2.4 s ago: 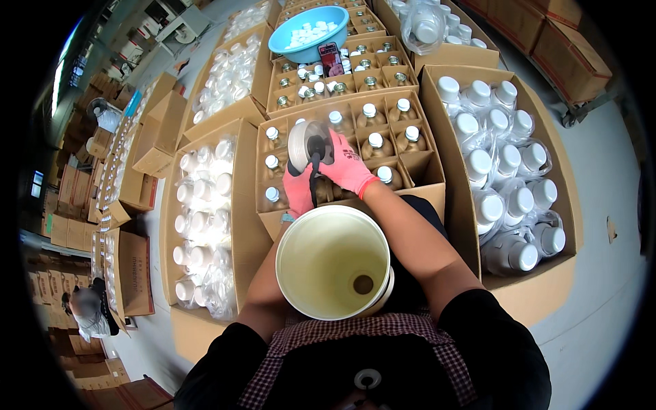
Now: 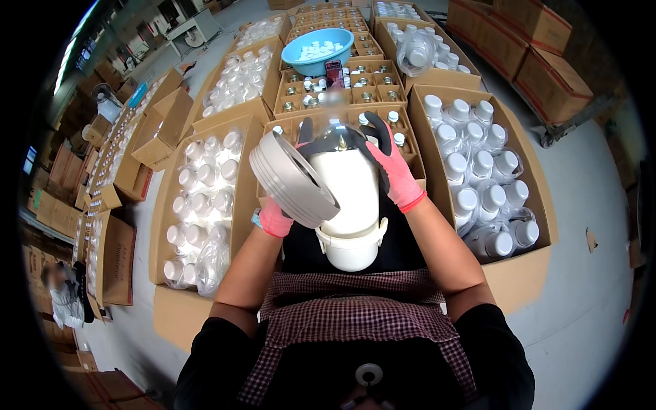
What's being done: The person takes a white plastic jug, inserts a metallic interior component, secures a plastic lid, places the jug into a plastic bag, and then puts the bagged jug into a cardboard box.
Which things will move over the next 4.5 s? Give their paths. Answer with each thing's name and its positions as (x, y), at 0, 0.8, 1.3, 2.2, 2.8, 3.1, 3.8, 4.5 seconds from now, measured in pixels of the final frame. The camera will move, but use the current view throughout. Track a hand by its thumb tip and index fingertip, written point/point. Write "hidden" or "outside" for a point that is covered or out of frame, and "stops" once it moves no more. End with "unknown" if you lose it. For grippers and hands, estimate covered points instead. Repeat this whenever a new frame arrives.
cream plastic jug: (346, 205) (350, 205) (351, 205) (347, 205) (350, 202) (332, 266) (382, 225) (380, 220)
beige round lid: (293, 180) (262, 130) (348, 150) (344, 145) (344, 142) (338, 274) (410, 169) (410, 168)
silvery flask liner: (336, 141) (345, 161) (345, 162) hidden hidden hidden hidden hidden
left hand: (291, 170)/(302, 152) (242, 143)/(250, 124) (323, 165)/(327, 119) (318, 151)/(322, 131) (308, 138)/(319, 132) (301, 155)/(311, 150) (366, 249)/(358, 204) (360, 246)/(362, 203)
right hand: (362, 146)/(365, 116) (331, 168)/(340, 148) (369, 139)/(364, 129) (357, 157)/(345, 147) (356, 164)/(353, 128) (343, 337)/(272, 308) (366, 162)/(363, 153) (373, 190)/(366, 162)

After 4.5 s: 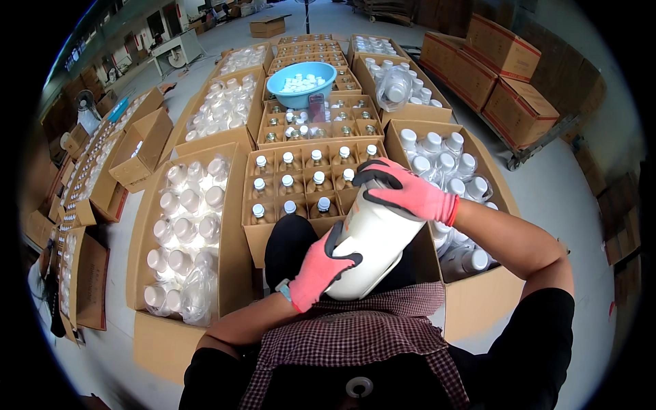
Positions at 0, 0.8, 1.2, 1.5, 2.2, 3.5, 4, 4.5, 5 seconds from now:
cream plastic jug: (371, 242) (367, 249) (358, 259) (359, 277) (348, 242) (345, 232) (345, 232) (338, 231) (322, 234)
beige round lid: (394, 195) (382, 203) (386, 236) (394, 275) (357, 188) (344, 182) (344, 182) (336, 190) (318, 181)
clear plastic bag: (199, 290) (199, 290) (199, 290) (199, 290) (199, 290) (237, 245) (304, 181) (307, 210) (319, 212)
left hand: (354, 267)/(351, 228) (350, 267)/(350, 234) (330, 284)/(341, 239) (323, 291)/(349, 247) (339, 272)/(323, 233) (224, 218)/(229, 208) (295, 171)/(299, 162) (353, 279)/(366, 262) (318, 292)/(310, 276)
right hand: (371, 212)/(362, 189) (386, 240)/(354, 194) (412, 242)/(391, 218) (412, 269)/(401, 266) (404, 177)/(403, 172) (364, 165)/(352, 173) (348, 177)/(345, 174) (352, 235)/(339, 226) (357, 287)/(352, 268)

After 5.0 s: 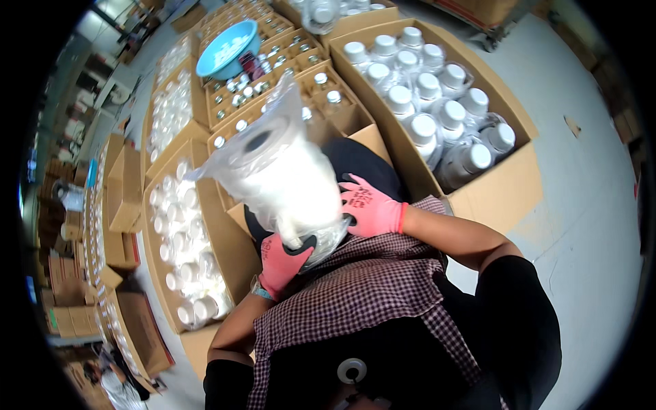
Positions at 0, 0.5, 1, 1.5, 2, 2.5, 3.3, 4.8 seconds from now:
cream plastic jug: (290, 190) (373, 97) (467, 163) (456, 140) (447, 168) stops
beige round lid: (258, 141) (313, 21) hidden hidden hidden hidden hidden hidden
clear plastic bag: (277, 169) (363, 74) (466, 159) (458, 137) (451, 160) stops
left hand: (308, 249)/(297, 234) (318, 90)/(320, 60) (443, 108)/(452, 112) (252, 172)/(268, 169) (209, 203)/(222, 196) (217, 203)/(231, 197) (218, 214)/(233, 206) (222, 221)/(237, 213)
right hand: (346, 229)/(334, 211) (386, 206)/(392, 184) (472, 134)/(491, 107) (453, 88)/(472, 96) (459, 153)/(462, 138) (471, 162)/(483, 141) (478, 163)/(484, 137) (474, 166)/(482, 142)

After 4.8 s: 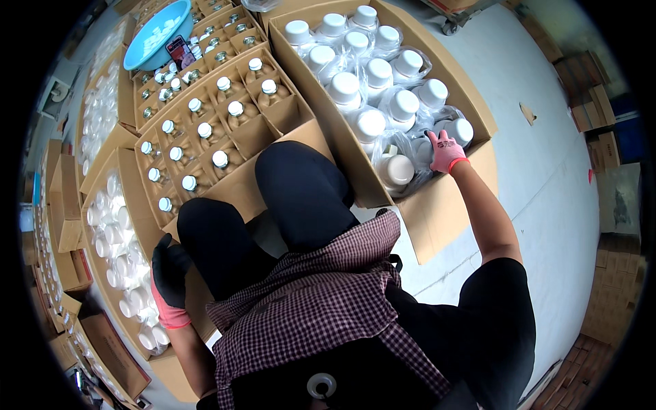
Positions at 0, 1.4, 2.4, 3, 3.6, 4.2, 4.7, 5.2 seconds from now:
grey-white plastic jug: (422, 151) (525, 16) (222, 211) (208, 207) stops
grey-white round lid: hidden (371, 11) (176, 163) (173, 165) (155, 124) (171, 141) (169, 148) (167, 159)
clear plastic bag: (419, 152) (371, 37) (370, 92) stops
left hand: (157, 249)/(171, 236) (355, 130)/(362, 96) (153, 181)/(165, 174) (184, 206)/(174, 173) (121, 147)/(134, 103) (175, 155)/(176, 148) (178, 159)/(173, 152) (168, 171)/(166, 162)

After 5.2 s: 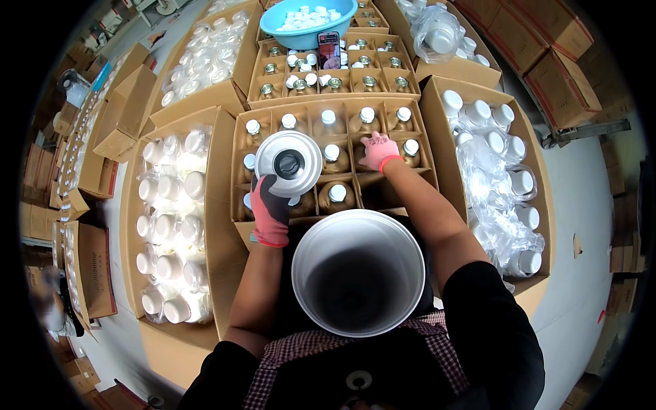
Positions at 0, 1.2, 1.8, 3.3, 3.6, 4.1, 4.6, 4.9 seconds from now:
grey-white plastic jug: (358, 273) (364, 277) (359, 265) (381, 284) (371, 288) (351, 320) (384, 312) (337, 383)
grey-white round lid: (288, 164) (273, 274) (272, 243) (391, 200) (377, 212) (368, 295) (438, 214) (381, 352)
silvery flask liner: (370, 154) (378, 244) (369, 220) hidden hidden hidden hidden hidden
left hand: (281, 175)/(279, 162) (278, 226)/(294, 195) (277, 219)/(281, 186) (379, 248)/(389, 195) (262, 155)/(282, 132) (367, 212)/(383, 207) (380, 312)/(362, 266) (332, 317)/(355, 259)
right hand: (361, 155)/(365, 139) (389, 202)/(370, 160) (330, 210)/(331, 185) (418, 149)/(384, 165) (456, 214)/(455, 166) (415, 340)/(380, 315) (409, 211)/(402, 186) (384, 379)/(337, 340)

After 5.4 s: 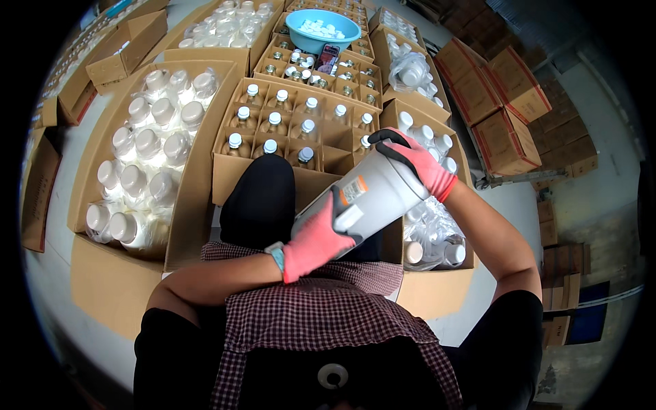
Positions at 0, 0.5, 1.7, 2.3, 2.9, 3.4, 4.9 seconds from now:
grey-white plastic jug: (364, 202) (360, 199) (336, 249) (344, 231) (334, 228) (335, 224) (317, 197)
grey-white round lid: (404, 166) (400, 165) (383, 236) (368, 205) (353, 197) (353, 193) (326, 157)
clear plastic bag: (430, 220) (430, 220) (430, 220) (430, 220) (430, 220) (430, 220) (354, 117)
left hand: (348, 236)/(339, 192) (349, 237)/(334, 187) (319, 250)/(344, 207) (305, 233)/(316, 199) (289, 229)/(297, 196) (294, 226)/(306, 195) (285, 111)/(287, 104)
right hand: (386, 146)/(371, 141) (383, 154)/(381, 134) (389, 271)/(359, 197) (395, 214)/(391, 180) (386, 211)/(383, 175) (384, 199)/(386, 166) (370, 111)/(359, 114)

